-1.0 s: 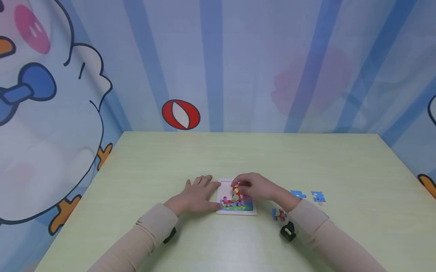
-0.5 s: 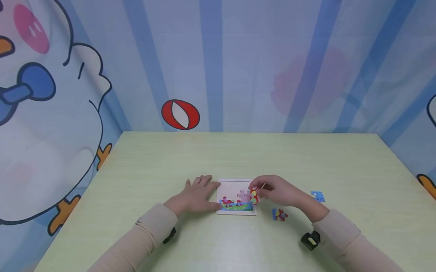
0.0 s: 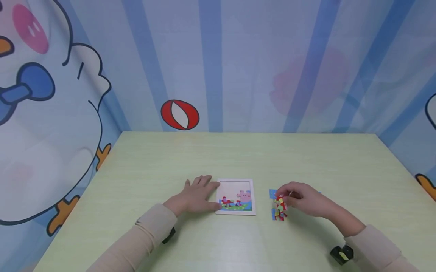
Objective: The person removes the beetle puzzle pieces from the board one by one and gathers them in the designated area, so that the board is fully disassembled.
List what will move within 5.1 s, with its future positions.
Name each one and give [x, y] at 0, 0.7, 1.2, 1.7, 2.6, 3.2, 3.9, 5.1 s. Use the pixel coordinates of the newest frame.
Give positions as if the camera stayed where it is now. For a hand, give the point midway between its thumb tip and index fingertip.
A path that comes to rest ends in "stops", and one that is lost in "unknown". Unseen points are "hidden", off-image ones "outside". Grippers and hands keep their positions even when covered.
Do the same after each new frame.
red and yellow puzzle piece: [280, 203] [297, 213] [299, 214] stops
right hand: [273, 193] [288, 201] [290, 203] [289, 202] [265, 183] [249, 181] [241, 189] [242, 189]

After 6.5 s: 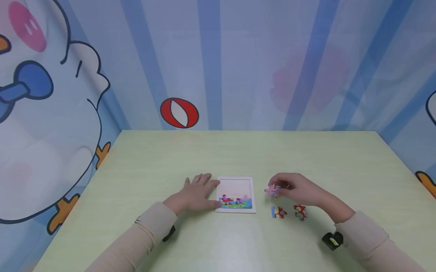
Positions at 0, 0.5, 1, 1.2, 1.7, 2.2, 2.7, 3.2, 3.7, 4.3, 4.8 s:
pink puzzle piece: [273, 190] [309, 201] [324, 212] stops
right hand: [267, 185] [301, 193] [315, 203] [315, 203] [314, 203] [308, 195] [284, 181] [251, 183] [229, 189] [223, 196] [222, 198]

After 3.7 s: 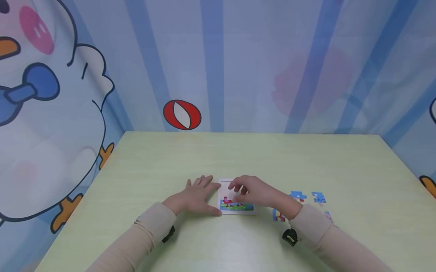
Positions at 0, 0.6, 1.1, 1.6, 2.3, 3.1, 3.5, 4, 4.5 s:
blue, green and magenta corner puzzle piece: [225, 204] [225, 203] [224, 203] [224, 204] [224, 203] [226, 203] [231, 202] [258, 207] [278, 229]
right hand: [230, 190] [224, 198] [223, 200] [223, 199] [224, 200] [225, 195] [230, 193] [254, 199] [271, 217]

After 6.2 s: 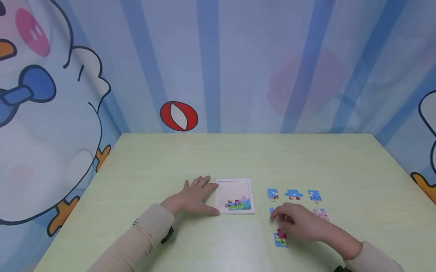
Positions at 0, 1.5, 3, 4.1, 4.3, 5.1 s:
green and red edge puzzle piece: [234, 205] [233, 203] [233, 204] [266, 214] [276, 219] [302, 239]
right hand: [270, 216] [229, 199] [230, 200] [258, 203] [269, 207] [292, 225]

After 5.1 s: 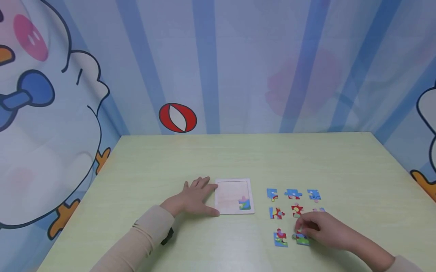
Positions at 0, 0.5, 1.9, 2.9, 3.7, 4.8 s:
right hand: [292, 225] [293, 225] [247, 194] [239, 200] [240, 200] [245, 193]

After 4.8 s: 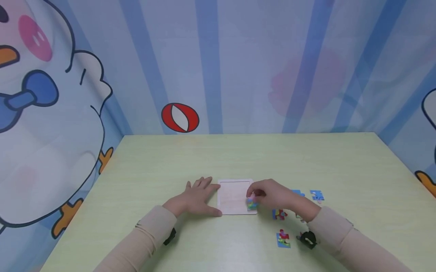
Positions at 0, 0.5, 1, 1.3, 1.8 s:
blue, green and pink corner puzzle piece: [252, 203] [282, 210] [312, 229] [323, 237] [334, 244]
right hand: [248, 194] [274, 201] [300, 218] [311, 225] [318, 230]

